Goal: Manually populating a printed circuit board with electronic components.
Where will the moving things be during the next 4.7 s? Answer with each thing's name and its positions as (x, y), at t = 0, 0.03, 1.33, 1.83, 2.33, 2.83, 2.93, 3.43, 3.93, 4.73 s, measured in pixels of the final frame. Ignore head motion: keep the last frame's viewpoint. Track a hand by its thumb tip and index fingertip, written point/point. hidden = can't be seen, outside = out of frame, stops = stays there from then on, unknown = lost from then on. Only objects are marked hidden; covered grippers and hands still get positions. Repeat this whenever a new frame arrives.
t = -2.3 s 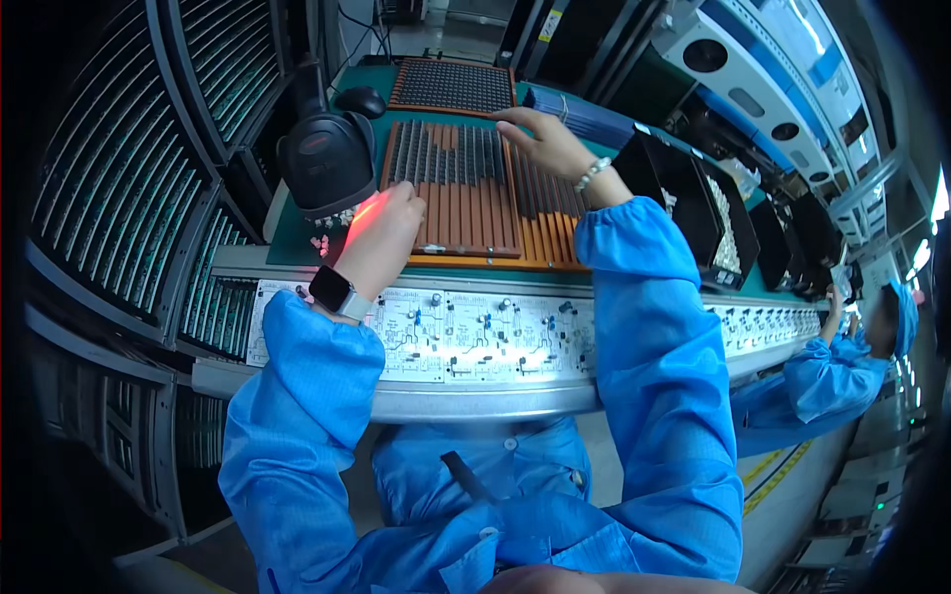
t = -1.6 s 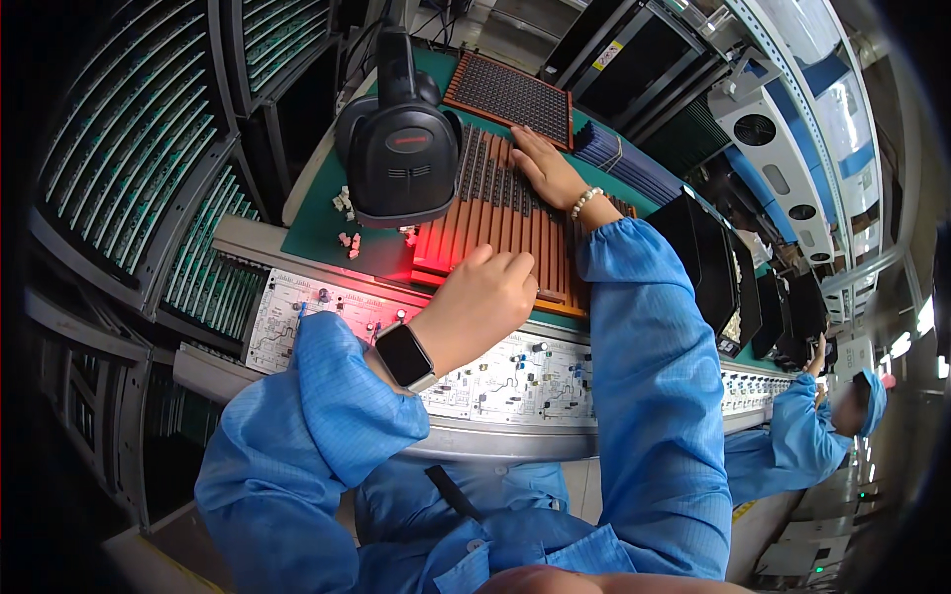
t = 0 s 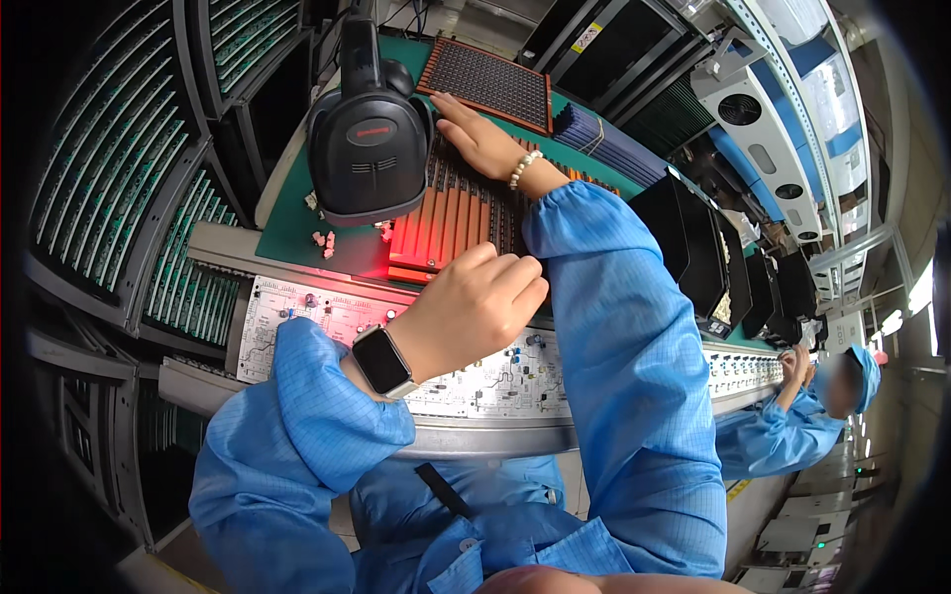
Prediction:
left hand: (519, 300)/(527, 285) (521, 300)/(530, 286) (518, 325)/(530, 310) (523, 336)/(533, 321) (525, 334)/(534, 321) (528, 335)/(535, 323) (527, 338)/(535, 324) (525, 346)/(534, 333) (526, 356)/(536, 343) (526, 356)/(529, 347)
right hand: (441, 123)/(435, 96) (437, 125)/(431, 97) (438, 159)/(427, 118) (417, 247)/(412, 155) (468, 128)/(459, 114) (498, 148)/(483, 125) (498, 158)/(483, 132) (492, 167)/(478, 134) (476, 264)/(467, 170) (487, 246)/(484, 157)

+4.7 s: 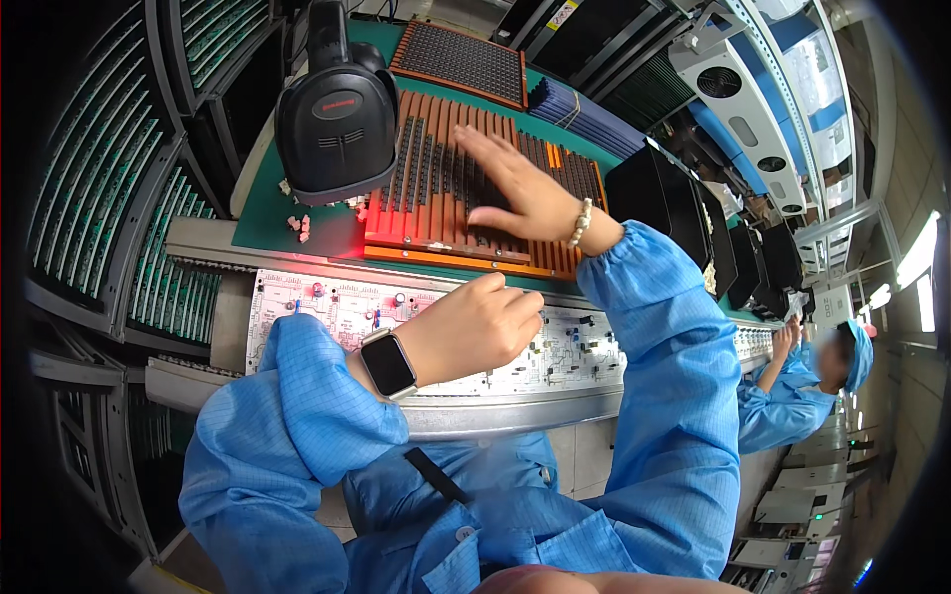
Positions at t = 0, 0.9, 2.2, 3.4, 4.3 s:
left hand: (512, 331)/(515, 322) (465, 327)/(463, 324) (450, 330)/(450, 318) (454, 348)/(461, 337) (464, 344)/(463, 341)
right hand: (468, 222)/(461, 133) (573, 155)/(594, 99) (638, 236)/(638, 223) (548, 271)/(542, 257) (668, 237)/(669, 233)

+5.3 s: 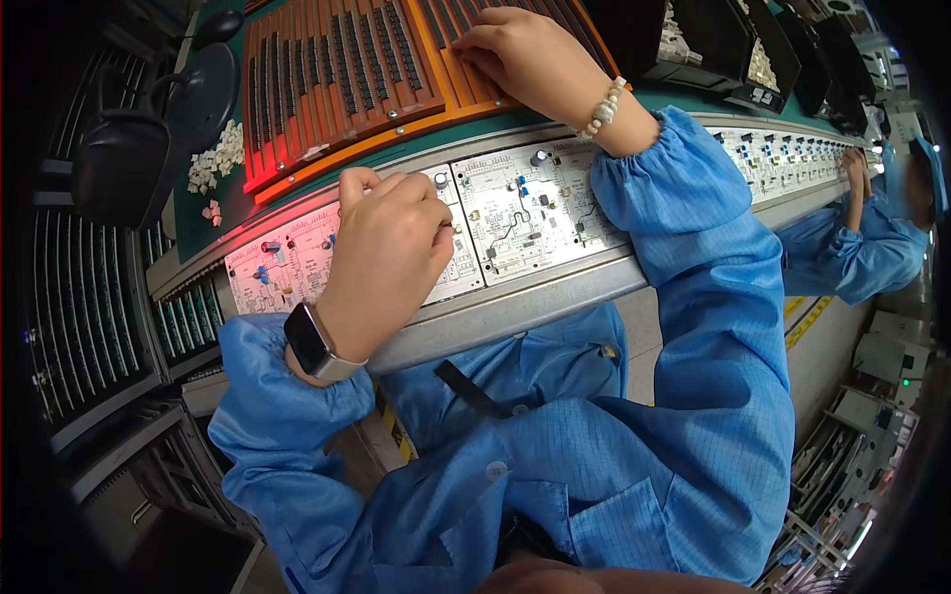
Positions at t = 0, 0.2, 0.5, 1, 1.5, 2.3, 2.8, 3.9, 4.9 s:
small black component: hidden hidden hidden hidden hidden hidden (478, 73) (418, 271) (422, 273)
left hand: (445, 228)/(438, 231) (440, 229)/(437, 228) (432, 244)/(439, 231) (410, 258)/(424, 227) (418, 259)/(441, 221) (416, 254)/(454, 217) (247, 169)/(238, 172) (219, 188)/(212, 182) (223, 184)/(224, 184)
right hand: (464, 54)/(459, 48) (462, 52)/(455, 45) (461, 57)/(455, 49) (471, 63)/(454, 52) (475, 66)/(459, 53) (474, 64)/(463, 54) (495, 69)/(484, 62) (446, 271)/(436, 256) (542, 150)/(506, 112)

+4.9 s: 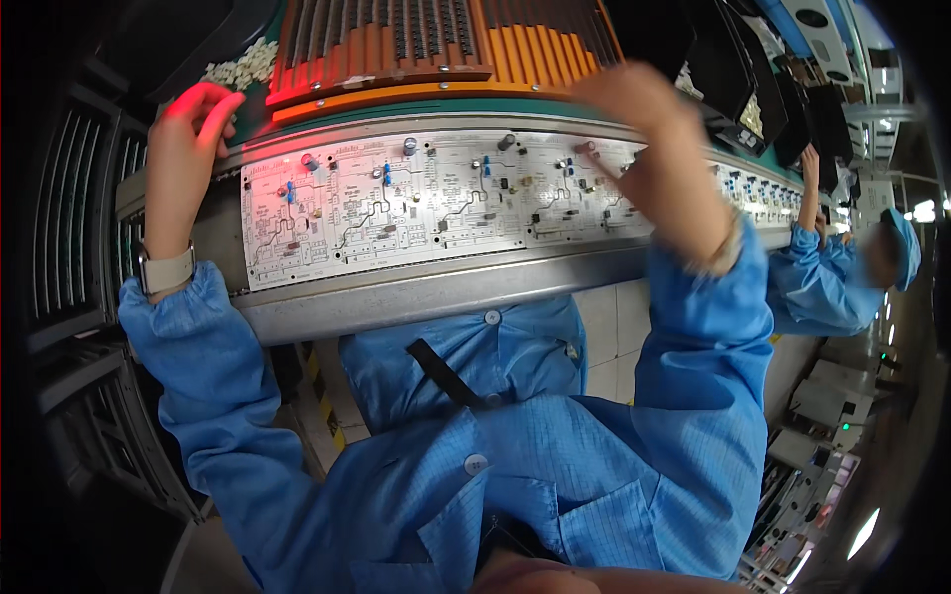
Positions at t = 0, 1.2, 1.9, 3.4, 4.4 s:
small white connector: (238, 101) (413, 191) hidden hidden hidden
left hand: (231, 99)/(229, 101) (404, 197)/(402, 185) (380, 181)/(382, 156) (367, 72)/(371, 41) (370, 86)/(379, 56)
right hand: (580, 135)/(562, 92) (653, 65)/(655, 63) (607, 41)/(605, 40) (467, 250)/(458, 238) (624, 71)/(622, 61)

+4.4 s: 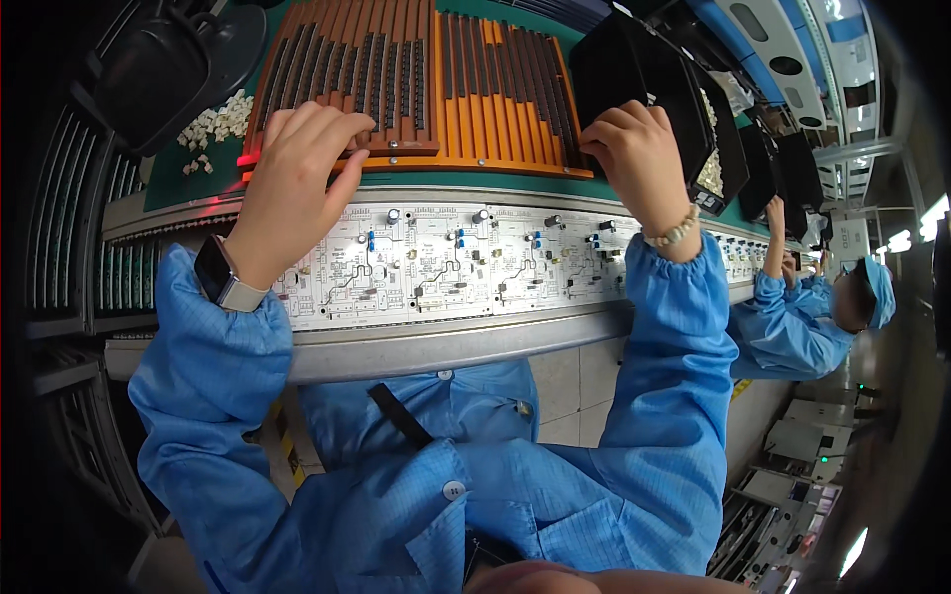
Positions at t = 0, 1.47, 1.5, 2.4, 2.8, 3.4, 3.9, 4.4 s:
long white connector: hidden (514, 230) (496, 236) (470, 279) (458, 297) stops
left hand: (351, 154)/(361, 127) (315, 146)/(341, 127) (317, 146)/(341, 128) (369, 201)/(365, 187) (381, 268)/(387, 252) (384, 267)/(394, 251) (386, 269)/(389, 258) (391, 267)/(392, 259)
right hand: (586, 144)/(585, 134) (491, 218)/(492, 205) (478, 232)/(479, 217) (441, 259)/(441, 245) stops

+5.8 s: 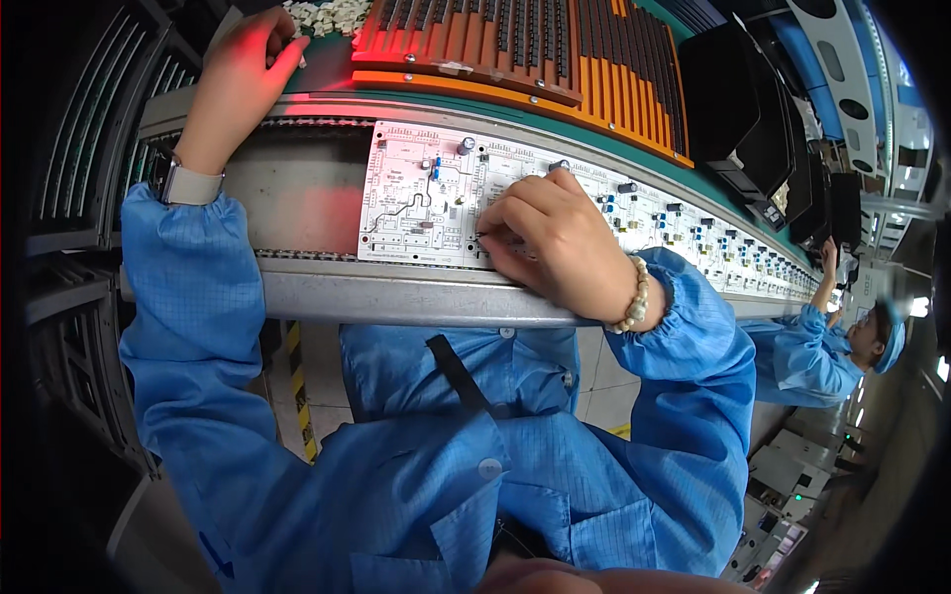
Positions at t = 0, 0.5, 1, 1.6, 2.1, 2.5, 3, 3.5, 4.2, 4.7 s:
small white connector: hidden hidden hidden (295, 52) (379, 128) (466, 191) (465, 186) (464, 185) (447, 185) (466, 191)
left hand: (293, 40)/(284, 34) (280, 46)/(279, 34) (291, 54)/(286, 44) (287, 52)/(289, 38) (369, 134)/(382, 111) (456, 196)/(461, 181) (454, 191)/(459, 177) (452, 191)/(455, 177) (436, 189)/(442, 173) (453, 195)/(458, 179)
right hand: (493, 245)/(492, 231) (494, 242)/(497, 234) (512, 263)/(493, 238) (724, 134)/(728, 120) (712, 131)/(714, 121) (715, 131)/(718, 128) (699, 125)/(704, 123) (699, 125)/(699, 118) (710, 162)/(713, 143) (742, 155)/(749, 140)

